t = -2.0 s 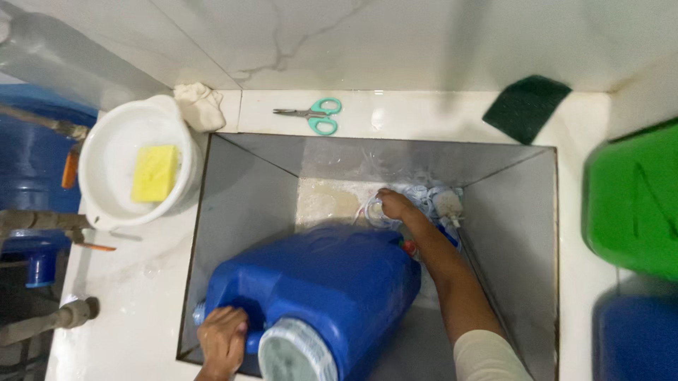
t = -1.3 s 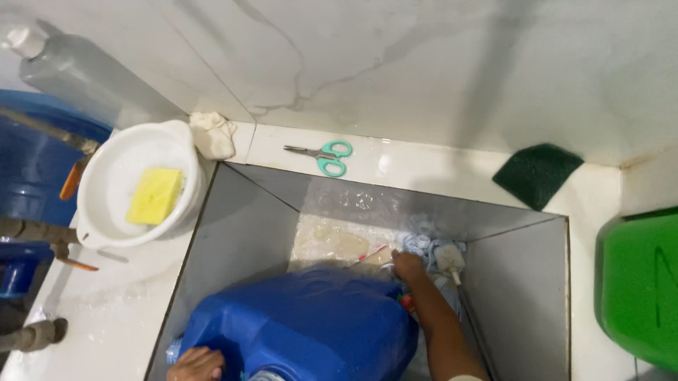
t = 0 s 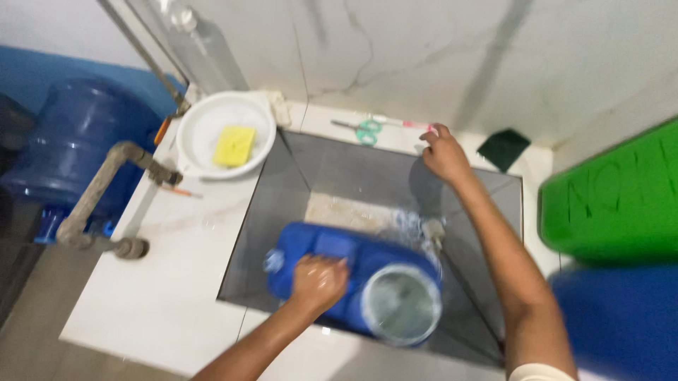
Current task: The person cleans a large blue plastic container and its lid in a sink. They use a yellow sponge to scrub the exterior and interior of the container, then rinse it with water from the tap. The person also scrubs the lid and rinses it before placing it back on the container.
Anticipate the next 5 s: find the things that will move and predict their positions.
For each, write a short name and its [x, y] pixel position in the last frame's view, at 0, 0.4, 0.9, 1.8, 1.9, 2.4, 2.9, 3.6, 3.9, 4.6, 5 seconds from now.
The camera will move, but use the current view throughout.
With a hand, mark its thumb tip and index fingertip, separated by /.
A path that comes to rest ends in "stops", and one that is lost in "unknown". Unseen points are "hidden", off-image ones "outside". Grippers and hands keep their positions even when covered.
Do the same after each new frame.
large blue plastic container: [350, 275] [412, 273] [411, 311] [428, 308] [428, 308] [428, 308] [428, 308] [428, 308] [428, 308] [370, 291] [302, 299]
large round pale blue lid: [402, 304] [503, 295] [521, 344] [520, 342] [520, 342] [520, 342] [520, 342] [520, 342] [520, 342] [431, 314] [337, 325]
small blue screw cap: [273, 260] [306, 287] [364, 335] [315, 278] [308, 271] [280, 286] [263, 302] [264, 285] [264, 274] [187, 261] [187, 261]
red and white toothbrush: [405, 124] [390, 114] stops
scissors with mint green handles: [359, 129] [359, 129] [338, 123] [359, 339] [328, 356] [272, 346] [228, 346] [272, 300] [402, 213] [466, 285] [359, 328]
left hand: [343, 263]/[337, 276] [371, 305]/[382, 280] [369, 354]/[371, 309] [333, 273]/[331, 252] [325, 267]/[320, 246] [296, 285]/[302, 260] [286, 302]/[294, 273] [297, 274]/[296, 256] [286, 263]/[274, 240] [250, 243]/[248, 226] [335, 282]/[338, 262]
right hand: [422, 152]/[418, 139] [455, 249]/[450, 235] [355, 125]/[352, 120] [360, 311]/[361, 316] [346, 323]/[342, 341] [303, 318]/[300, 335] [285, 310]/[283, 300] [310, 263]/[316, 253] [400, 209]/[407, 205] [460, 280]/[475, 271] [358, 295]/[372, 274]

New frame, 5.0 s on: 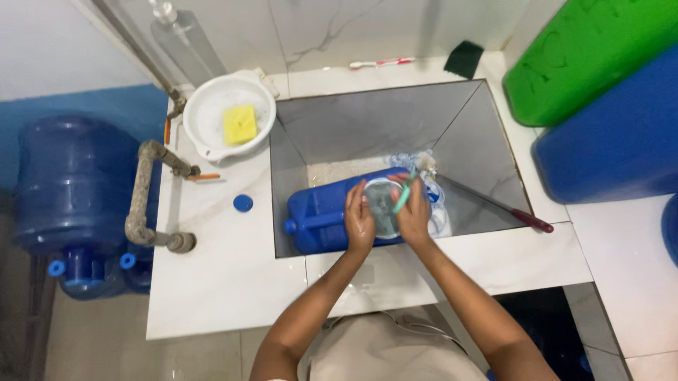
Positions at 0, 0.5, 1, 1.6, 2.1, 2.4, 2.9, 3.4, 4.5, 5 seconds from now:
large round pale blue lid: [382, 208] [374, 219] [345, 213] [327, 204] [318, 209] [315, 209] [339, 152] [282, 141] [308, 142] [302, 152]
scissors with mint green handles: [405, 190] [394, 170] [341, 169] [349, 211] [344, 184] [329, 188] [374, 90] [370, 122] [318, 78] [318, 78]
yellow sponge: [239, 124] [239, 124] [239, 124] [239, 124] [239, 124] [239, 124] [239, 124] [239, 124] [290, 150] [312, 125]
white and blue plastic seal strip: hidden hidden [324, 192] [322, 171] [317, 184] [311, 183] [364, 117] [400, 157] hidden hidden
left hand: [365, 200]/[363, 186] [358, 204]/[352, 189] [328, 215]/[325, 207] [318, 190]/[316, 177] [326, 195]/[324, 181] [324, 192]/[322, 176] [334, 168]/[327, 157] [285, 168]/[274, 163] [277, 150]/[296, 136] [275, 143]/[302, 136]
right hand: [392, 189]/[397, 177] [382, 175]/[379, 166] [332, 177]/[329, 169] [358, 207]/[347, 242] [339, 200]/[339, 184] [335, 196]/[334, 185] [375, 102]/[377, 94] [375, 123]/[382, 112] [296, 156]/[285, 132] [313, 142]/[309, 120]

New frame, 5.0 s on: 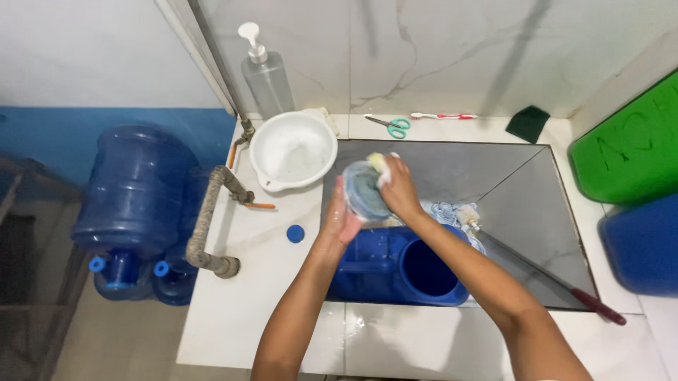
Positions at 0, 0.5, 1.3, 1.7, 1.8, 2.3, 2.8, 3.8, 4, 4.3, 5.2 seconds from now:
large blue plastic container: [397, 267] [397, 267] [397, 267] [397, 267] [397, 267] [397, 267] [397, 267] [438, 237] [442, 228] [436, 222] [437, 213]
large round pale blue lid: [367, 192] [367, 196] [342, 201] [343, 198] [348, 191] [362, 203] [318, 215] [284, 232] stops
yellow sponge: [379, 166] [341, 194] [307, 179] [357, 169] [355, 177] [356, 174] [348, 162] [439, 160] [457, 160] [484, 159] [479, 169]
left hand: [341, 178]/[366, 174] [330, 183]/[360, 182] [305, 188]/[327, 183] [300, 183]/[313, 183] [316, 178]/[328, 179] [334, 178]/[364, 179] [335, 230]/[317, 196] [436, 235]/[427, 224] [443, 235]/[431, 222] [428, 212]/[413, 202] [433, 205]/[412, 195]
right hand: [377, 183]/[377, 161] [347, 201]/[349, 180] [314, 187]/[320, 171] [346, 168]/[342, 169] [343, 179]/[342, 177] [366, 203]/[358, 189] [356, 165]/[354, 159] [457, 190]/[463, 188] [450, 201]/[454, 195] [484, 162]/[484, 155] [470, 182]/[470, 172]

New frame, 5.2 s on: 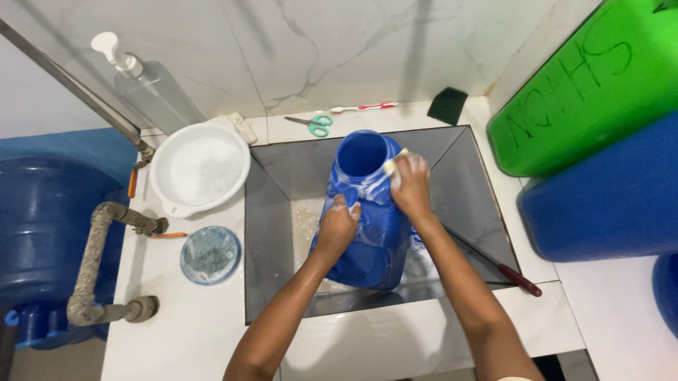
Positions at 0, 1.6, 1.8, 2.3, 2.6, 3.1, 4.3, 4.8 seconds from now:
large blue plastic container: [366, 212] [370, 211] [367, 207] [372, 210] [361, 201] [339, 212] [330, 221] [330, 222]
yellow sponge: [394, 164] [421, 162] [368, 212] [361, 208] [324, 244] [372, 238] [347, 174] [369, 180]
left hand: [357, 206]/[338, 197] [359, 192]/[340, 188] [356, 186]/[339, 186] [361, 194]/[347, 185] [334, 188]/[325, 191] [298, 206]/[298, 216] [275, 219]/[277, 236] [274, 224]/[276, 238]
right hand: [391, 176]/[389, 166] [431, 157]/[420, 161] [364, 231]/[364, 210] [360, 234]/[352, 221] [335, 274]/[324, 250] [363, 244]/[355, 231] [347, 184]/[350, 172] [363, 187]/[365, 187]

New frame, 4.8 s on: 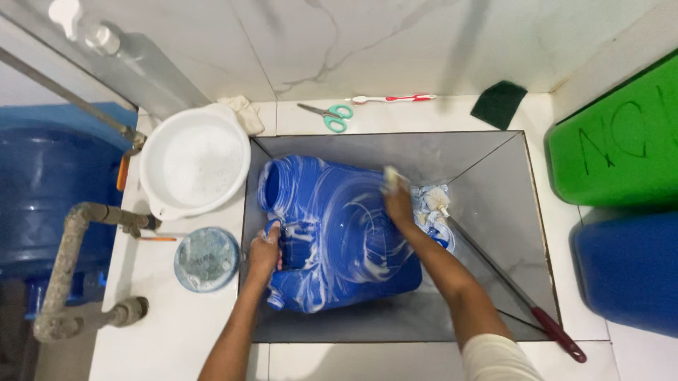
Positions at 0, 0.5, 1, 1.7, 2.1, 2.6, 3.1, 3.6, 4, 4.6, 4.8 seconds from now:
large blue plastic container: [339, 235] [347, 236] [363, 236] [371, 232] [354, 240] [353, 243] [346, 253] [342, 243] [339, 239] [353, 231] [358, 234]
yellow sponge: [392, 180] [417, 188] [425, 186] [393, 186] [380, 175] [375, 183] [389, 184] [362, 179] [378, 234] [364, 212] [380, 206]
left hand: [278, 226]/[280, 241] [294, 224]/[291, 230] [318, 226]/[302, 216] [356, 200]/[356, 190] [338, 210]/[320, 190] [347, 222]/[334, 199] [334, 261]/[327, 233] [306, 219]/[299, 210] [291, 209]/[283, 206] [336, 196]/[319, 182] [356, 203]/[339, 182]
right hand: [384, 188]/[387, 188] [411, 190]/[420, 175] [427, 179]/[425, 171] [404, 198]/[397, 188] [370, 185]/[381, 166] [379, 183]/[387, 170] [392, 190]/[394, 178] [369, 197]/[371, 178] [374, 243]/[382, 230] [357, 238]/[354, 223] [352, 228]/[355, 221]

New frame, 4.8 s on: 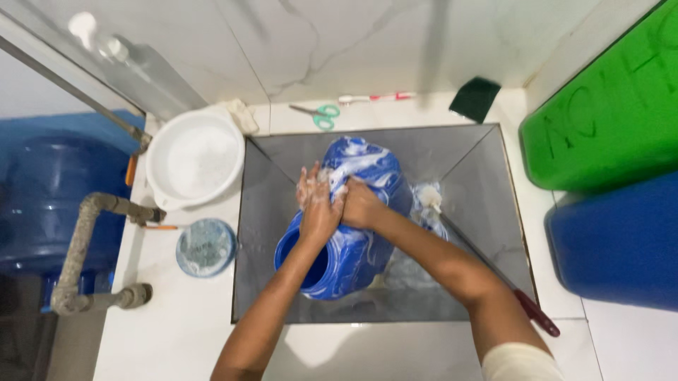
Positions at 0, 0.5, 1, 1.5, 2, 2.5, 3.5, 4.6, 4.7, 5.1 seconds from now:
large blue plastic container: [344, 220] [370, 221] [370, 231] [362, 240] [372, 227] [354, 234] [352, 230] [342, 233] [340, 229] [347, 229]
yellow sponge: [365, 195] [401, 179] [403, 181] [371, 174] [389, 195] [367, 195] [341, 146] [339, 157] [341, 161] [348, 180]
orange tap lever: [131, 170] [131, 170] [131, 170] [131, 170] [115, 165] stops
left hand: [342, 191]/[326, 172] [360, 195]/[348, 182] [353, 212]/[338, 204] [365, 223]/[355, 210] [152, 138]/[148, 150] [152, 141]/[142, 146] [334, 206]/[319, 198] [334, 216]/[321, 199] [331, 221]/[321, 201] [334, 215]/[320, 196]
right hand: [340, 217]/[343, 211] [408, 195]/[396, 172] [396, 192]/[403, 175] [367, 179]/[376, 163] [385, 197]/[398, 199] [371, 203]/[381, 203] [338, 152]/[344, 149] [328, 159]/[336, 169] [346, 198]/[362, 194] [341, 195]/[351, 178]

